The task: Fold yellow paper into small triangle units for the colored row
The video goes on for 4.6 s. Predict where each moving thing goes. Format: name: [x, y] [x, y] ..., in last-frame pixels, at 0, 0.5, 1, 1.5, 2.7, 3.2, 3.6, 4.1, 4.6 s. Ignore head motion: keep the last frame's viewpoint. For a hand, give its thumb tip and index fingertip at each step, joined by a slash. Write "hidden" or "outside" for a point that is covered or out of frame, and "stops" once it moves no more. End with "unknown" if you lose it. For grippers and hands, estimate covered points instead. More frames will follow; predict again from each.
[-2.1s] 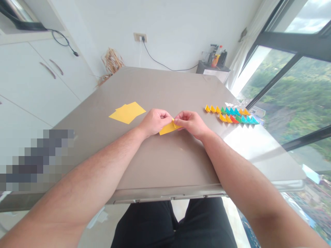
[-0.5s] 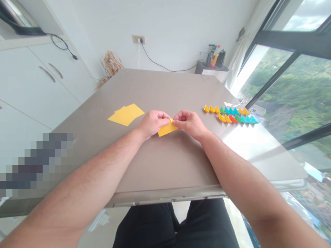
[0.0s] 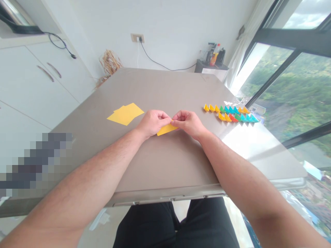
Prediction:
folded yellow paper: [167, 128] [166, 128] [167, 128] [166, 127] [166, 126] [166, 128] [165, 127] [165, 125] [173, 131]
right hand: [170, 123]/[174, 122] [173, 123]/[174, 124] [173, 124]/[174, 125] [171, 123]/[175, 125] [174, 121]/[175, 126] [174, 123]/[174, 128] [173, 122]/[173, 129] [173, 118]/[174, 125] [175, 119]/[176, 122]

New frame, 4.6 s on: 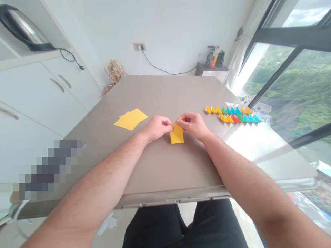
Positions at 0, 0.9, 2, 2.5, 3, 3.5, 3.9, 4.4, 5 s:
folded yellow paper: [177, 134] [177, 128] [172, 117] [171, 115] [171, 114] stops
left hand: [174, 128]/[172, 131] [176, 124]/[175, 124] [175, 123]/[174, 118] [177, 121]/[173, 116] [180, 118]/[177, 115] [181, 118]/[177, 116] [181, 118]/[178, 115] [180, 121]/[177, 122] [179, 118]/[178, 121]
right hand: [178, 122]/[179, 125] [175, 125]/[180, 127] [176, 124]/[178, 124] [176, 118]/[179, 121] [177, 115]/[178, 114] [178, 114]/[181, 106] stops

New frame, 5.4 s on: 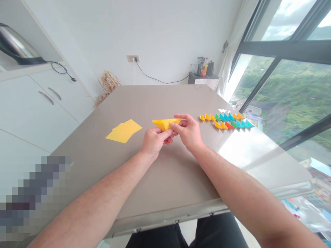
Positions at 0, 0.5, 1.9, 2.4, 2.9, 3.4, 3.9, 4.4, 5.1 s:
folded yellow paper: [165, 124] [164, 123] [168, 125] [167, 125] [167, 124] [166, 126] [169, 130] stops
left hand: [175, 129]/[174, 132] [173, 128]/[170, 132] [172, 132]/[173, 134] [174, 131]/[172, 135] [169, 133]/[168, 134] [171, 131]/[167, 126] [168, 130]/[164, 121] [169, 130]/[166, 124] [168, 131]/[166, 126]
right hand: [171, 124]/[174, 118] [169, 126]/[174, 126] [174, 128]/[178, 130] [173, 129]/[178, 131] [171, 132]/[174, 132] [171, 134]/[173, 135] [174, 135]/[175, 135] [174, 131]/[170, 124] [175, 131]/[170, 128]

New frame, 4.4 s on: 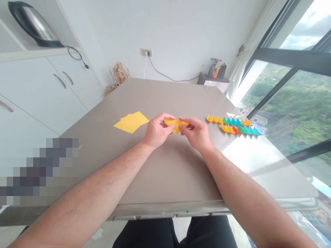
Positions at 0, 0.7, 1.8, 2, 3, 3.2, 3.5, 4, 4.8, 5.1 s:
folded yellow paper: [176, 125] [177, 127] [178, 136] [178, 136] [178, 133] [177, 133] [177, 134] [178, 131] stops
left hand: [176, 126]/[174, 120] [175, 127]/[174, 122] [177, 135]/[175, 132] [178, 134]/[175, 132] [177, 133]/[175, 130] [177, 132]/[175, 129] [179, 134]/[175, 129] [179, 129]/[178, 127] [176, 127]/[177, 124] [175, 127]/[175, 123]
right hand: [181, 128]/[178, 120] [182, 128]/[178, 124] [181, 134]/[182, 134] [181, 133]/[181, 134] [183, 133]/[182, 130] [184, 134]/[184, 131] [183, 133]/[179, 131] [182, 131]/[184, 129] [182, 126]/[180, 125] [185, 127]/[181, 124]

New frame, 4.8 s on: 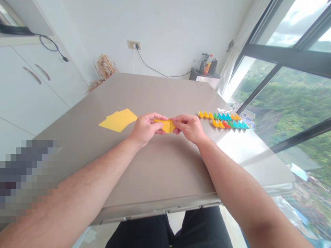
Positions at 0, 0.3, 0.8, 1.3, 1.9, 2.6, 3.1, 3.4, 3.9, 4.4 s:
left hand: [166, 124]/[167, 120] [165, 124]/[165, 120] [165, 121]/[163, 119] [167, 125]/[165, 124] [165, 120]/[162, 120] [165, 119]/[155, 121] [168, 123]/[162, 116] [169, 122]/[165, 123] stops
right hand: [173, 123]/[170, 121] [175, 124]/[171, 121] [174, 121]/[172, 119] [172, 127]/[171, 125] [175, 122]/[172, 119] [173, 124]/[174, 128] [168, 123]/[170, 123] [169, 124]/[170, 123] [171, 124]/[172, 125] [169, 123]/[173, 125]

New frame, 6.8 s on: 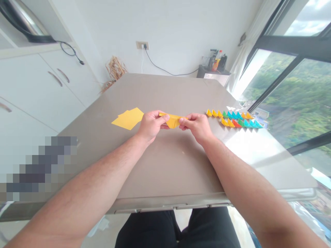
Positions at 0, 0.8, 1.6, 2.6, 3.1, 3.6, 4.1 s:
folded yellow paper: [173, 121] [173, 114] [176, 122] stops
left hand: [172, 115]/[169, 119] [166, 110]/[170, 114] [173, 120]/[171, 118] [171, 120]/[171, 118] [174, 118]/[169, 117] [177, 122]/[173, 120] [176, 122]/[173, 121]
right hand: [177, 119]/[182, 123] [186, 112]/[185, 112] [181, 117]/[180, 118] [183, 123]/[179, 119] [183, 125]/[177, 123] [177, 123]/[177, 123] [178, 123]/[178, 124]

